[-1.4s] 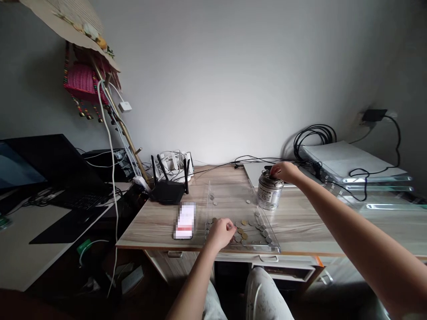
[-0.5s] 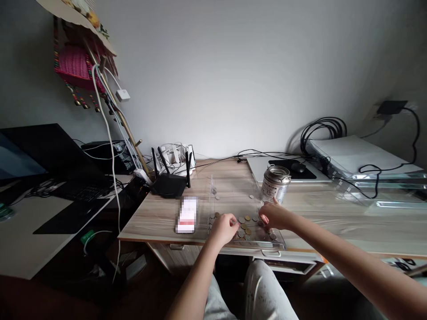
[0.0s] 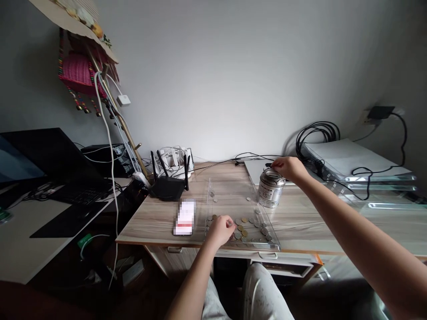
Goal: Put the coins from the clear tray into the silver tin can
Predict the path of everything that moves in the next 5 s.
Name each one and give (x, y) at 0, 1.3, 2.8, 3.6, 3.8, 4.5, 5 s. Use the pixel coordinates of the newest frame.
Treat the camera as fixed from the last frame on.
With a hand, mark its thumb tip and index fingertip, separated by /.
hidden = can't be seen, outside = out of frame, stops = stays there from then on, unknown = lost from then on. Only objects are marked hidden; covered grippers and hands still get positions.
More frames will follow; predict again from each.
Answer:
small coin: hidden hidden hidden (243, 214) (252, 196) hidden hidden
small coin: hidden hidden hidden hidden hidden (234, 210) (262, 172)
left hand: (234, 226)/(234, 227) (232, 226)/(234, 227) (233, 223)/(235, 226) (240, 222)/(240, 220) (239, 223)/(238, 219) (233, 212)/(237, 214) (234, 216)/(235, 216)
right hand: (274, 169)/(270, 169) (261, 234)/(261, 231) (271, 170)/(268, 170) (247, 219)/(243, 220) (257, 196)/(254, 198) (246, 200)/(241, 196) (264, 174)/(262, 176)

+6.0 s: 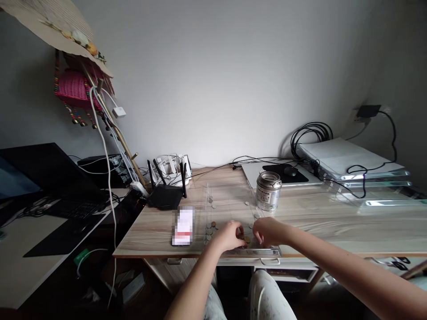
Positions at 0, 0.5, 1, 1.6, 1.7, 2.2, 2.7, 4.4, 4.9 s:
small coin: (259, 240) (261, 189) (268, 176) hidden hidden hidden hidden hidden hidden
small coin: hidden hidden hidden hidden (261, 237) (262, 183) (268, 174) hidden hidden
right hand: (266, 244)/(262, 245) (264, 194)/(262, 195) (272, 177)/(268, 177) (268, 246)/(265, 241) (271, 244)/(267, 243) (262, 184)/(262, 186) (267, 175)/(267, 177) unknown

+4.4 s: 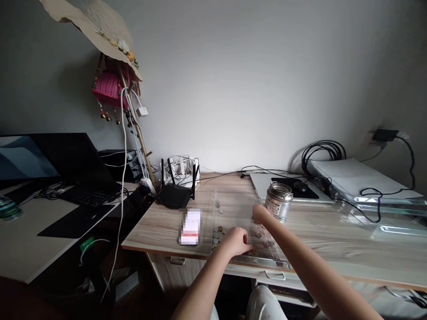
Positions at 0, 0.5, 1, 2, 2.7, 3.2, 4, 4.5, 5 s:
silver coin: hidden (253, 214) (282, 187) hidden hidden hidden hidden hidden hidden
small coin: hidden hidden hidden hidden hidden (259, 234) (277, 183) hidden hidden

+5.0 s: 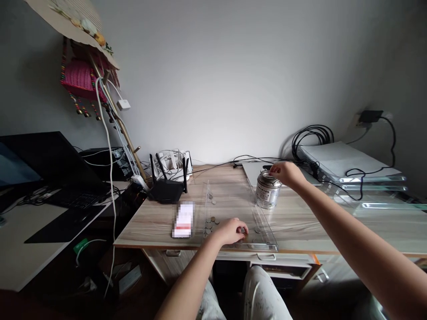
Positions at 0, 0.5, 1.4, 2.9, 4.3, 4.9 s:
left hand: (242, 237)/(247, 235) (238, 223)/(241, 225) (234, 220)/(238, 219) (238, 233)/(241, 235) (240, 227)/(240, 231) (232, 222)/(233, 228)
right hand: (269, 175)/(269, 176) (259, 187)/(255, 187) (274, 175)/(271, 176) (274, 174)/(271, 175) (274, 173)/(269, 174) (213, 194)/(212, 192)

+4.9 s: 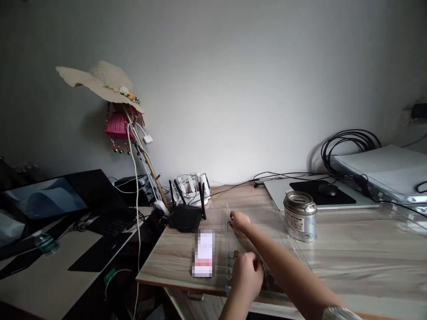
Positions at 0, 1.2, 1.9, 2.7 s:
left hand: (256, 261)/(259, 270) (238, 231)/(239, 233) (235, 232)/(238, 229) (233, 232)/(235, 232)
right hand: (232, 222)/(230, 219) (243, 234)/(240, 231) (306, 198)/(297, 200) (304, 198)/(297, 197)

